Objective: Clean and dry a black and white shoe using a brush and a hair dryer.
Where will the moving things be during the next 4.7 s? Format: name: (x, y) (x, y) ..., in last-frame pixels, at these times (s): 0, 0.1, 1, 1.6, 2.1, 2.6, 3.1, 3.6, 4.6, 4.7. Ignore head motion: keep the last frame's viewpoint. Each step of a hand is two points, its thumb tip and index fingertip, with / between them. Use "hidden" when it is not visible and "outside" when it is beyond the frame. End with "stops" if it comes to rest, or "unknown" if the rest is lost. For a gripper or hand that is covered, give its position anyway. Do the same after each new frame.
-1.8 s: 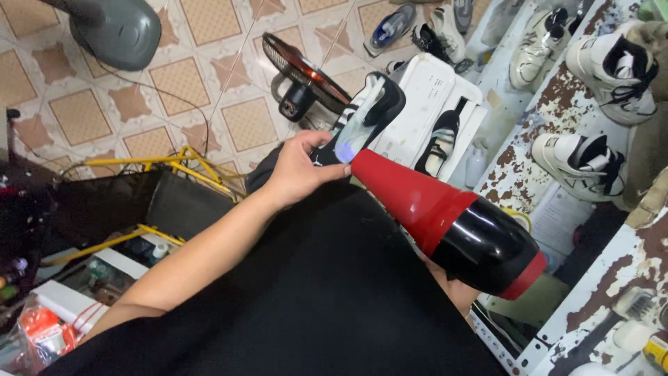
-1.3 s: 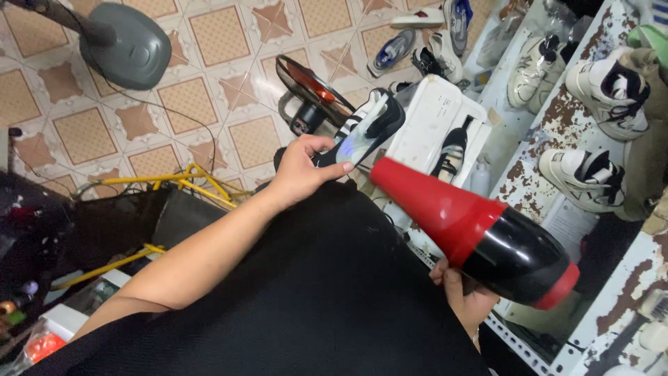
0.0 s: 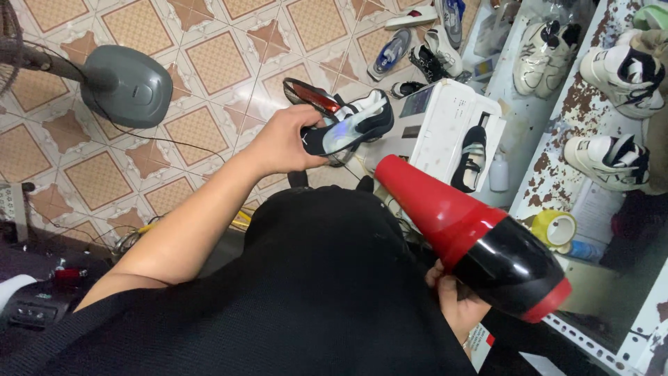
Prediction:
black and white strapped shoe: (349, 126) (350, 125) (354, 111) (370, 122) (379, 127) (385, 130) (381, 130) (369, 138) (359, 111) (352, 105)
red and black hair dryer: (470, 235) (461, 233) (494, 221) (508, 223) (510, 229) (511, 226) (508, 230) (490, 221) (480, 221) (487, 222)
left hand: (326, 165)/(316, 133) (328, 161)/(319, 131) (337, 156)/(335, 127) (342, 156)/(340, 126) (351, 159)/(346, 122) (356, 164)/(354, 131) (355, 164)/(352, 127) (349, 168)/(339, 141) (318, 154)/(326, 124) (318, 152)/(322, 120)
right hand: (447, 270)/(464, 253) (442, 266)/(456, 253) (468, 260)/(472, 247) (479, 265)/(476, 250) (479, 266)/(479, 246) (472, 272)/(475, 254) (476, 270)/(482, 252) (473, 260)/(464, 252) (463, 263)/(459, 252) (462, 263)/(457, 255)

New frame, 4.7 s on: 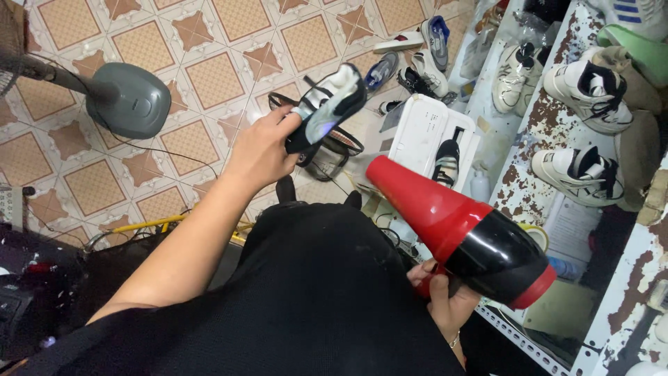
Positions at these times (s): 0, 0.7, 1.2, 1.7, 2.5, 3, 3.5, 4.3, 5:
black and white strapped shoe: (329, 110) (350, 129) (353, 131) (347, 128) (343, 128) (344, 129) (345, 134) (345, 141) (347, 135)
red and black hair dryer: (461, 230) (476, 230) (467, 225) (476, 228) (473, 234) (469, 235) (469, 233) (460, 234) (468, 235)
left hand: (296, 155)/(298, 123) (328, 167)/(311, 136) (335, 168)/(313, 125) (331, 163)/(305, 119) (327, 163)/(302, 114) (326, 163)/(303, 115) (324, 167)/(303, 115) (321, 175)/(314, 119) (324, 166)/(310, 113)
right hand: (436, 271)/(431, 262) (449, 271)/(446, 253) (445, 274)/(434, 264) (449, 274)/(443, 262) (444, 278)/(445, 261) (442, 275)/(447, 257) (444, 274)/(446, 258) (436, 270)/(452, 252) (438, 273)/(444, 258)

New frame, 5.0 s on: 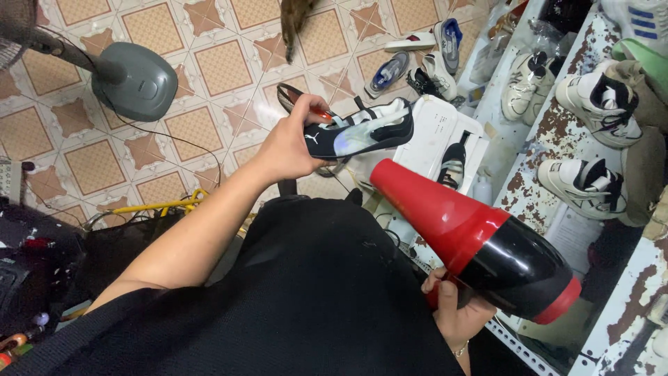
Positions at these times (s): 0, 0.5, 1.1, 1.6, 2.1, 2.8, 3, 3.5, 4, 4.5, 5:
black and white strapped shoe: (360, 132) (361, 127) (359, 109) (361, 115) (362, 118) (370, 122) (372, 123) (371, 126) (371, 127) (367, 133) (365, 133)
red and black hair dryer: (475, 239) (475, 239) (490, 252) (486, 250) (489, 251) (489, 251) (489, 252) (494, 251) (481, 250) (481, 249) (475, 251)
left hand: (334, 162)/(324, 107) (340, 157)/(323, 109) (331, 144)/(310, 95) (340, 148)/(320, 122) (343, 150)/(312, 104) (343, 151)/(323, 102) (341, 150)/(323, 101) (340, 149)/(325, 100) (338, 151)/(323, 101) (334, 149)/(326, 92) (327, 150)/(330, 98)
right hand: (443, 275)/(450, 261) (441, 274)/(454, 256) (451, 287)/(481, 262) (449, 283)/(469, 259) (452, 286)/(472, 263) (447, 283)/(470, 264) (447, 283)/(479, 261) (449, 280)/(474, 261) (441, 277)/(461, 262) (442, 279)/(460, 266) (441, 279)/(473, 261)

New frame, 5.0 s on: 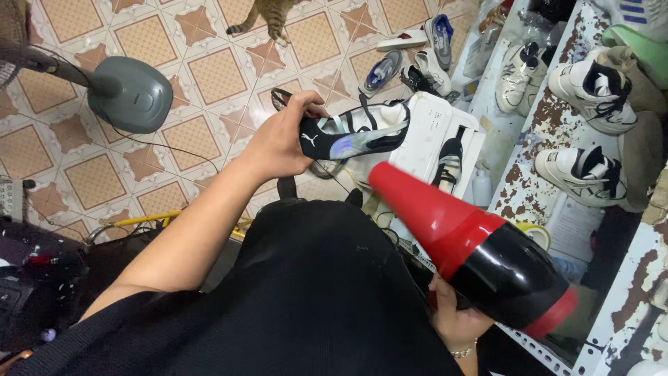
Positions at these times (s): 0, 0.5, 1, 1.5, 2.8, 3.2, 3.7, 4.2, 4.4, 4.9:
red and black hair dryer: (472, 247) (475, 245) (481, 243) (481, 247) (478, 245) (476, 248) (477, 246) (486, 244) stops
left hand: (319, 153)/(318, 101) (321, 150)/(316, 106) (317, 153)/(314, 104) (317, 150)/(309, 100) (316, 153)/(319, 126) stops
right hand: (439, 276)/(470, 257) (441, 275)/(471, 255) (441, 275)/(462, 258) (451, 284)/(461, 265) (447, 281)/(460, 264) (444, 282)/(458, 264) (440, 282)/(451, 264) (449, 282)/(475, 258) stops

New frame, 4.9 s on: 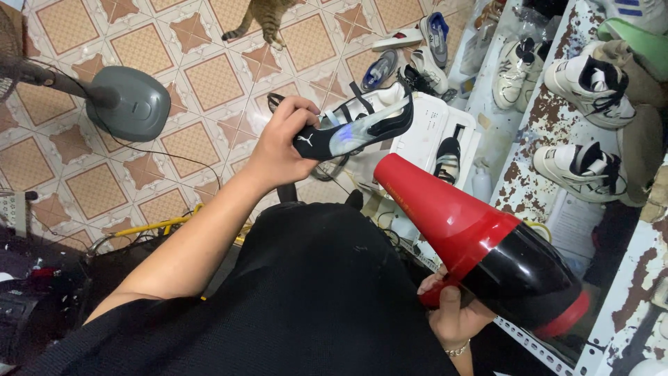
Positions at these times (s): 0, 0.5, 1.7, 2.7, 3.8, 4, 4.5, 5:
left hand: (322, 152)/(314, 128) (320, 150)/(314, 127) (322, 158)/(318, 132) (344, 162)/(340, 146) (342, 164)/(346, 149) (339, 158)/(346, 148) (334, 145)/(337, 157) (334, 146)/(336, 159)
right hand: (449, 283)/(473, 257) (439, 283)/(465, 257) (438, 284)/(453, 264) (445, 284)/(469, 255) (444, 282)/(483, 255) (449, 284)/(471, 254) stops

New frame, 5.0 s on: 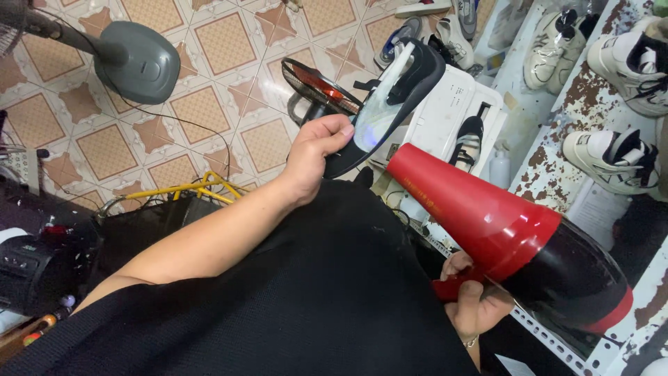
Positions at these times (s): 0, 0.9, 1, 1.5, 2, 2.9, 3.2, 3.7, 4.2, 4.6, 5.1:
black and white strapped shoe: (384, 108) (386, 110) (386, 110) (391, 112) (389, 112) (395, 112) (360, 129) (379, 144) (392, 118) (417, 147) (464, 164)
red and black hair dryer: (510, 237) (517, 239) (519, 237) (520, 238) (515, 236) (503, 237) (463, 196) (531, 166) (556, 170) (611, 184) (611, 184)
left hand: (349, 129)/(350, 142) (351, 130)/(351, 144) (351, 130)/(351, 146) (354, 134)/(355, 147) (352, 122)/(352, 136) (345, 107)/(342, 99) (340, 125)/(347, 109) (362, 161)/(365, 148) (367, 186)/(376, 144) (394, 205)/(400, 179) (449, 221)/(438, 193)
right hand: (469, 279)/(485, 252) (473, 278)/(490, 252) (470, 275)/(486, 254) (466, 271)/(477, 257) (463, 268)/(478, 252) (453, 266)/(485, 249) (426, 240)/(438, 229) (495, 188)/(516, 194) (509, 186)/(538, 190) (555, 237)/(550, 248) outside/(665, 308)

